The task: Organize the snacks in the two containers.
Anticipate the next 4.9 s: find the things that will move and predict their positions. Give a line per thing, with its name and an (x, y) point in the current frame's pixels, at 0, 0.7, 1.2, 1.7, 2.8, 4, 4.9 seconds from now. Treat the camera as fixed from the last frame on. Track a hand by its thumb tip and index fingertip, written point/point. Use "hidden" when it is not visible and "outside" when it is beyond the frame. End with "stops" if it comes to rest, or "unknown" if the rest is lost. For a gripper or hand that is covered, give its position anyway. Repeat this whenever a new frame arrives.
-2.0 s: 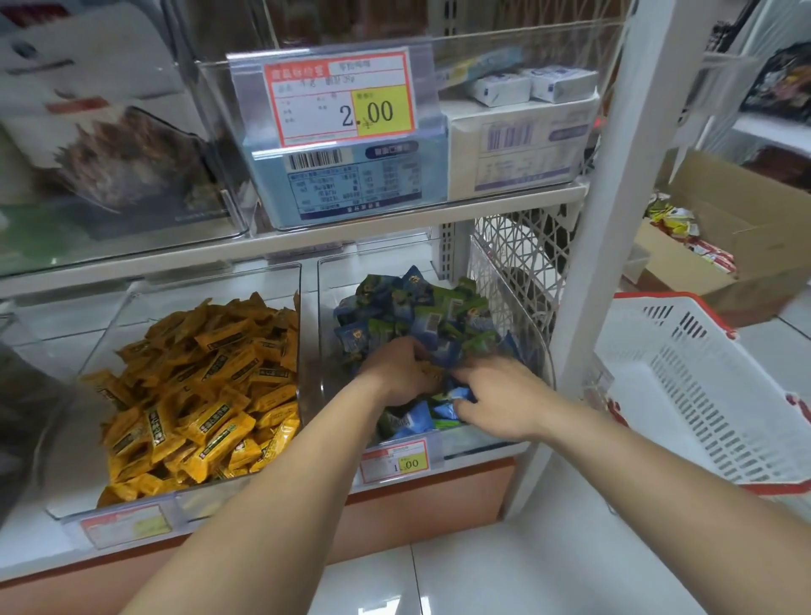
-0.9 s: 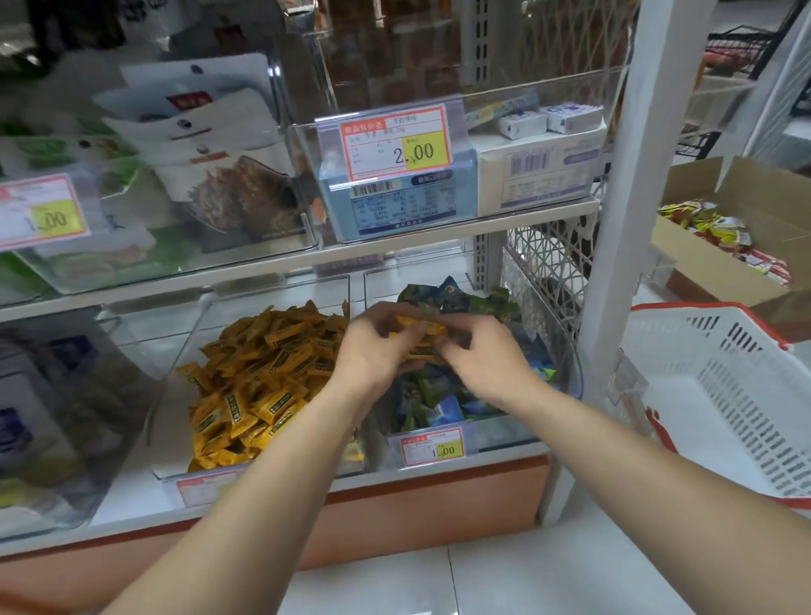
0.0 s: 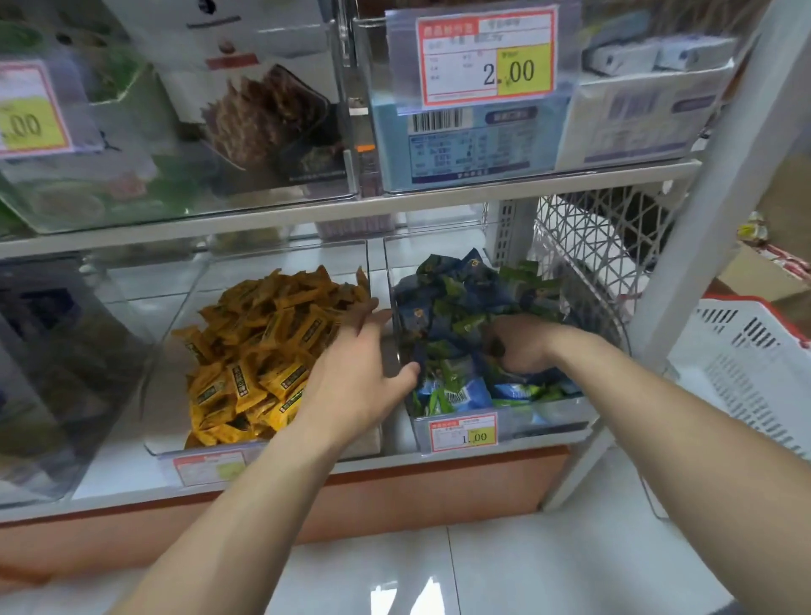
handful of blue and green snack packets: hidden hidden (494, 341) (493, 332) (486, 297) hidden hidden
left hand: (420, 359)/(391, 303) (353, 314)/(340, 285) (489, 361)/(458, 334) (505, 351)/(455, 338) (480, 285)/(462, 283) (507, 385)/(494, 362) (503, 365)/(499, 363)
right hand: (508, 356)/(497, 359) (459, 304)/(455, 304) (489, 380)/(494, 358) (507, 363)/(506, 336) (508, 270)/(504, 246) (524, 357)/(534, 361) (499, 381)/(482, 345)

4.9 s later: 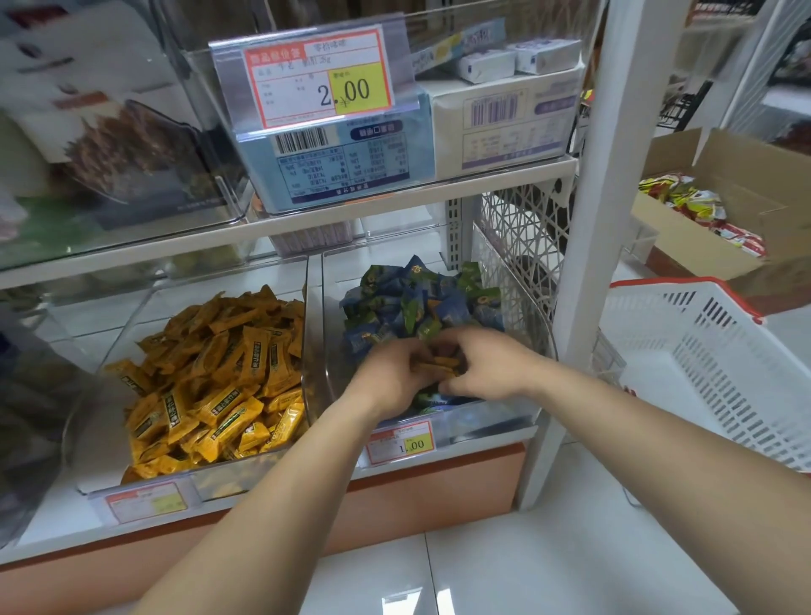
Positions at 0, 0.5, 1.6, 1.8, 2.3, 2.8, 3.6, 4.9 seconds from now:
orange snack packet: (440, 363) (454, 340) (479, 337) (483, 339) (473, 317) (485, 329) (484, 318) hidden
orange snack packet: hidden hidden hidden hidden (438, 318) (469, 345) (466, 330) hidden
left hand: (443, 369)/(438, 368) (447, 338)/(438, 337) (429, 307)/(437, 299) (446, 313)/(436, 294) (436, 311)/(427, 291) (441, 355)/(446, 362) (436, 353)/(422, 351) (363, 354)/(371, 335)
right hand: (438, 386)/(422, 351) (449, 354)/(434, 338) (462, 308)/(472, 305) (460, 323)/(468, 315) (462, 297)/(464, 286) (466, 341)/(471, 315) (464, 323)/(472, 299) (433, 304)/(427, 297)

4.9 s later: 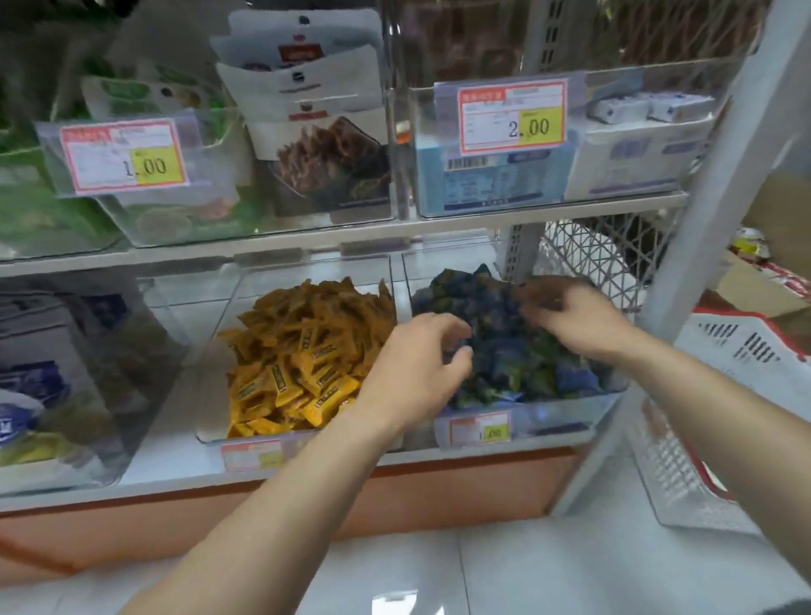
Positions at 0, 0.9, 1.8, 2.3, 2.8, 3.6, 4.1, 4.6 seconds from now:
orange snack packet: hidden hidden (542, 334) (552, 334) (395, 293) hidden hidden hidden
orange snack packet: hidden hidden hidden (515, 328) (380, 296) hidden hidden hidden
left hand: (466, 345)/(470, 330) (510, 365)/(520, 358) (544, 386)/(518, 345) (528, 331)/(526, 334) (398, 303)/(390, 277) (516, 359)/(459, 334) (494, 294)/(499, 317) (435, 348)/(425, 301)
right hand: (521, 309)/(514, 302) (549, 345)/(535, 341) (546, 317)/(542, 314) (553, 311)/(550, 307) (499, 320)/(495, 321) (514, 356)/(517, 353) (521, 292)/(508, 307) (469, 393)/(455, 372)

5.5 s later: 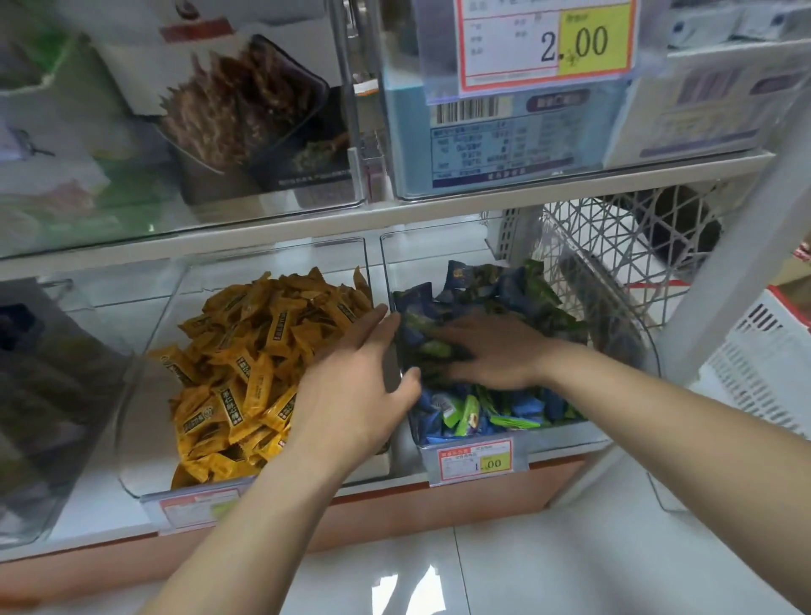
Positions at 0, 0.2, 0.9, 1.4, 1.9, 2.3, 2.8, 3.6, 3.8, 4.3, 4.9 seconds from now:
left hand: (418, 365)/(397, 308) (418, 362)/(397, 311) (394, 343)/(376, 304) (402, 346)/(386, 315) (402, 339)/(387, 312) (404, 340)/(388, 311) (404, 338)/(389, 311) (405, 331)/(373, 286) (410, 346)/(380, 295) stops
right hand: (436, 369)/(424, 326) (462, 380)/(448, 342) (489, 310)/(495, 310) (500, 322)/(504, 332) (496, 289)/(488, 283) (506, 307)/(495, 310) (481, 295)/(492, 289) (445, 299)/(438, 287) (439, 319)/(461, 327) (433, 307)/(454, 313) (432, 319)/(444, 323)

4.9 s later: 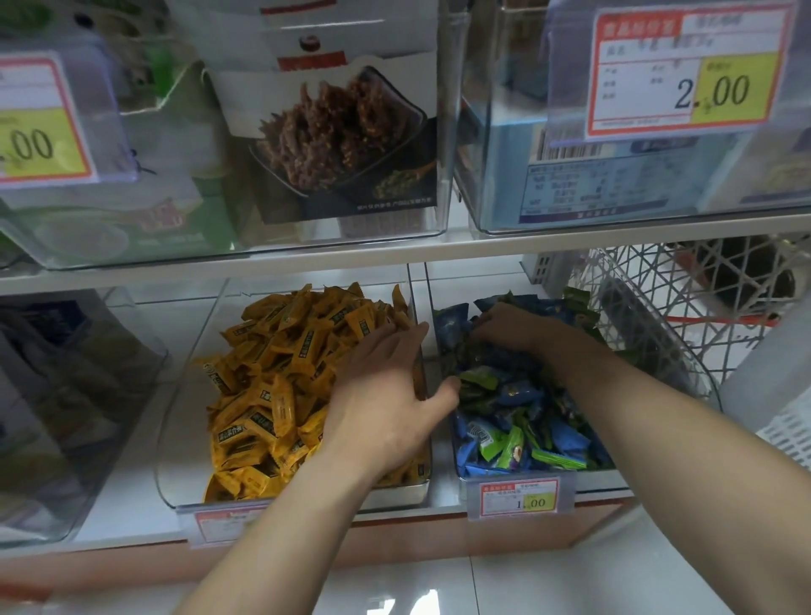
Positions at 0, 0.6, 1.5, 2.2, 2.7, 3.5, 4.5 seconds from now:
orange snack packet: hidden hidden hidden hidden (124, 433) (124, 433) (99, 385)
left hand: (456, 375)/(425, 318) (484, 359)/(463, 294) (387, 364)/(371, 321) (363, 413)/(341, 344) (369, 330)/(348, 291) (382, 371)/(363, 317) (138, 366)/(131, 352)
right hand: (469, 343)/(479, 347) (465, 340)/(455, 329) (533, 342)/(542, 300) (475, 411)/(478, 350) (453, 377)/(466, 326) (454, 359)/(467, 322) (248, 376)/(267, 316)

